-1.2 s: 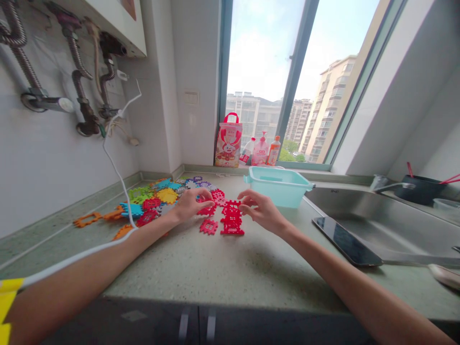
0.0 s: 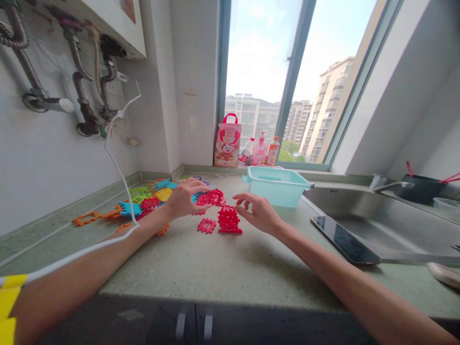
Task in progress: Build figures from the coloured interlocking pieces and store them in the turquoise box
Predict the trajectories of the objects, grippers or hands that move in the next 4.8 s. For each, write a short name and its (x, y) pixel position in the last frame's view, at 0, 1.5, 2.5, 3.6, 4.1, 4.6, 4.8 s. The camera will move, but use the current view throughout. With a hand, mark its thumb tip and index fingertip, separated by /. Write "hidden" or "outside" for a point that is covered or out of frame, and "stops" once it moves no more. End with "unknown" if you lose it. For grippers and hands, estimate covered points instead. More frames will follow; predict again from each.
left hand: (211, 205)/(211, 194) (228, 210)/(227, 199) (222, 230)/(227, 204) (223, 220)/(229, 214) (223, 226)/(228, 215) (222, 216)/(224, 216) (224, 216)/(225, 215)
right hand: (236, 208)/(232, 202) (235, 204)/(231, 201) (236, 217)/(230, 209) (229, 220)/(225, 212) (231, 218)/(227, 210) (238, 222)/(234, 203) (241, 218)/(241, 210)

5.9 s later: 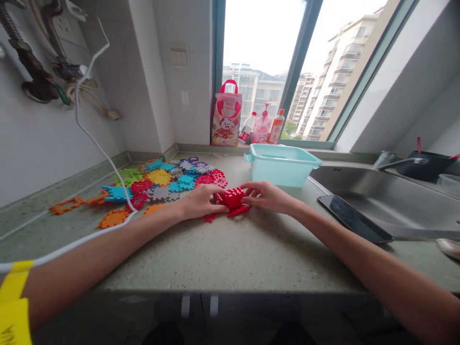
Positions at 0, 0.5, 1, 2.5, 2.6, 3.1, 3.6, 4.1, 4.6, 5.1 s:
red interlocking piece: hidden (214, 193) (219, 179) (230, 191) (230, 187) (236, 192) hidden hidden hidden hidden
left hand: (228, 209)/(229, 202) (219, 201)/(216, 198) (222, 183)/(217, 176) (226, 199)/(234, 176) (230, 197)/(233, 177) (232, 194)/(229, 187) (230, 197)/(230, 188) (231, 198)/(228, 190) (233, 212)/(233, 193) (232, 194)/(233, 194)
right hand: (241, 201)/(236, 193) (244, 202)/(238, 190) (239, 191)/(237, 179) (239, 194)/(232, 184) (240, 192)/(232, 183) (246, 187)/(245, 188) (246, 193)/(243, 194) (247, 198)/(243, 201) (244, 208)/(235, 183) (239, 199)/(233, 185)

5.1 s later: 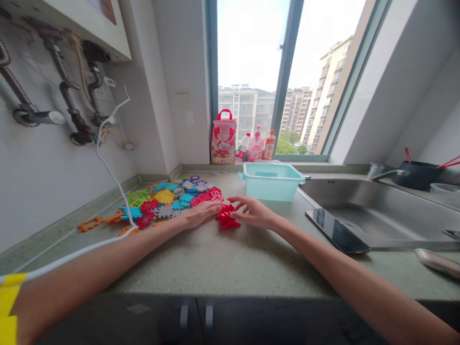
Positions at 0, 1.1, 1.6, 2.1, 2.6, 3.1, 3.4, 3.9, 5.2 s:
left hand: (224, 211)/(227, 211) (224, 220)/(226, 211) (223, 223)/(225, 219) (224, 226)/(224, 220) (218, 226)/(224, 209) (221, 230)/(226, 215) (222, 231)/(226, 217) (219, 231)/(224, 216) (203, 205)/(212, 188)
right hand: (231, 215)/(226, 203) (227, 220)/(222, 205) (226, 223)/(220, 211) (225, 226)/(219, 207) (234, 220)/(233, 217) (232, 218)/(223, 209) (228, 221)/(221, 220) (231, 222)/(228, 216) (225, 222)/(219, 200)

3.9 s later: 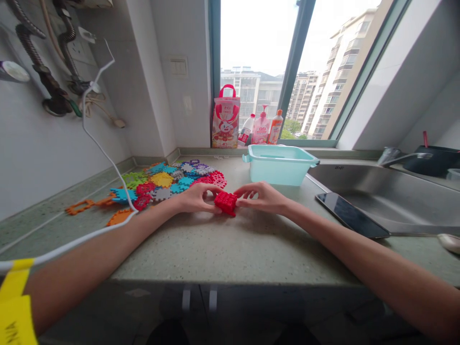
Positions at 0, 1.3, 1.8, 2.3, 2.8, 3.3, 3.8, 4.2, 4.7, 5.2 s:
red interlocking figure: (226, 203) (227, 195) (263, 149) hidden hidden hidden hidden hidden hidden hidden
crimson toothed interlocking piece: hidden hidden hidden hidden hidden hidden hidden hidden (140, 194) (137, 185)
left hand: (223, 214)/(228, 199) (205, 185)/(214, 169) (210, 186)/(214, 175) (208, 181)/(212, 175) (196, 177)/(203, 174) (200, 186)/(210, 183) (210, 191)/(216, 188) (181, 170)/(186, 168) (146, 202)/(150, 185) (147, 183)/(145, 185)
right hand: (236, 204)/(232, 198) (229, 205)/(222, 181) (260, 153)/(264, 152) (264, 136)/(265, 134) (266, 171)/(263, 154) (273, 165)/(267, 162) (273, 165)/(266, 158) (244, 199)/(232, 196) (248, 196)/(238, 197) (248, 196)/(240, 197)

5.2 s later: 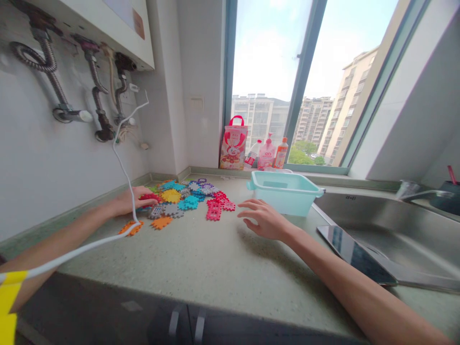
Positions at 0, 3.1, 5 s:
crimson toothed interlocking piece: (150, 199) (214, 237) (214, 237)

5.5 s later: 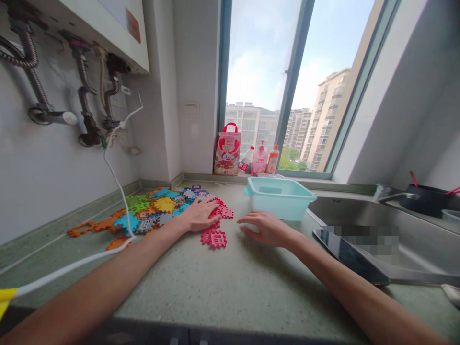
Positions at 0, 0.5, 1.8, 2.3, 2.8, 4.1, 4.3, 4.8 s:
pink-red interlocking piece: (226, 212) (226, 212) (234, 221) (232, 220) (231, 224) (227, 227) (223, 227) (233, 227)
left hand: (221, 218)/(220, 208) (220, 217)/(225, 216) (215, 219)/(223, 215) (217, 218)/(220, 216) (217, 221)/(214, 218) (221, 217)/(219, 218) stops
right hand: (245, 230)/(236, 225) (245, 229)/(236, 220) (240, 222)/(238, 215) (235, 218)/(232, 211) (232, 219)/(231, 216) (239, 230)/(235, 222) (234, 236)/(231, 227) (232, 238)/(237, 230)

